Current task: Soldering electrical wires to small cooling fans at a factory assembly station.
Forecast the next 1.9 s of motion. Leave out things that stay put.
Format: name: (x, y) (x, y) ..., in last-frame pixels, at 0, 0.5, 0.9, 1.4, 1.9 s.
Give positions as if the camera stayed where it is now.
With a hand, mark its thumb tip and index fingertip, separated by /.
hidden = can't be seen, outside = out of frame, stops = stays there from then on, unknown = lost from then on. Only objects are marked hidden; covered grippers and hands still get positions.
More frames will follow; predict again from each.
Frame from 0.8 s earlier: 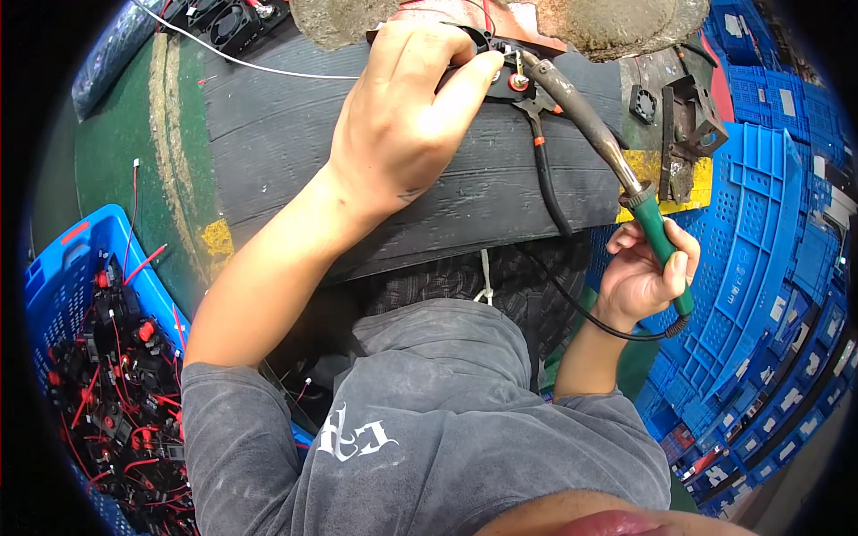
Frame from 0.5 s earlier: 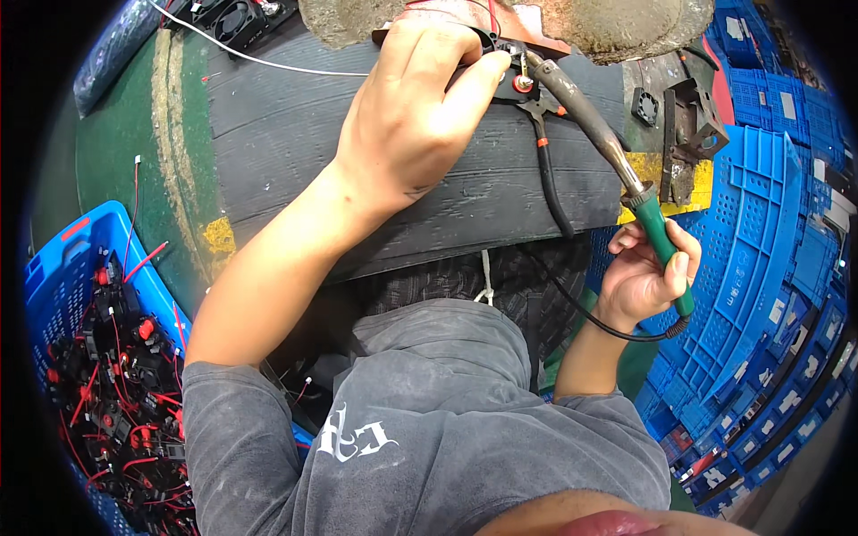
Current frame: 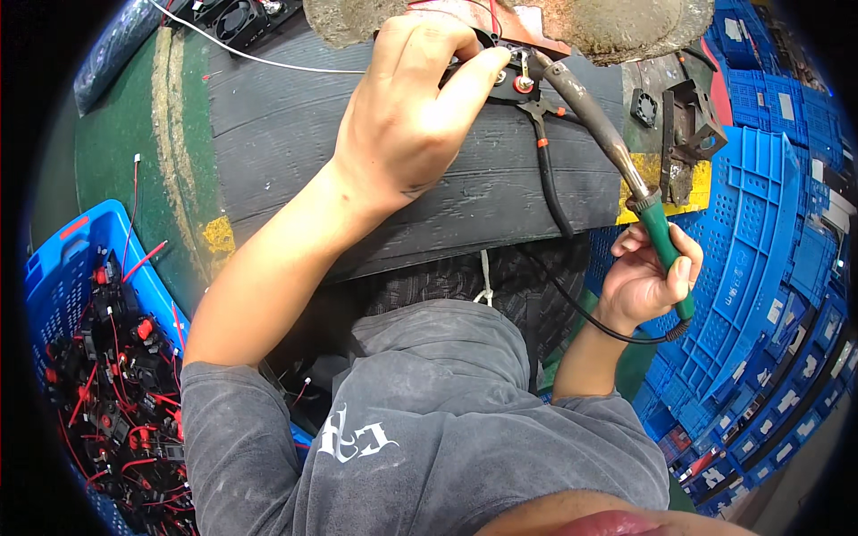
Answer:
left hand: (467, 78)/(520, 52) (471, 85)/(510, 65) (479, 96)/(520, 68) (472, 93)/(514, 66) (456, 82)/(505, 64)
right hand: (690, 265)/(675, 225) (686, 268)/(672, 226) (690, 254)/(673, 219) (690, 249)/(672, 218) (684, 237)/(667, 208)

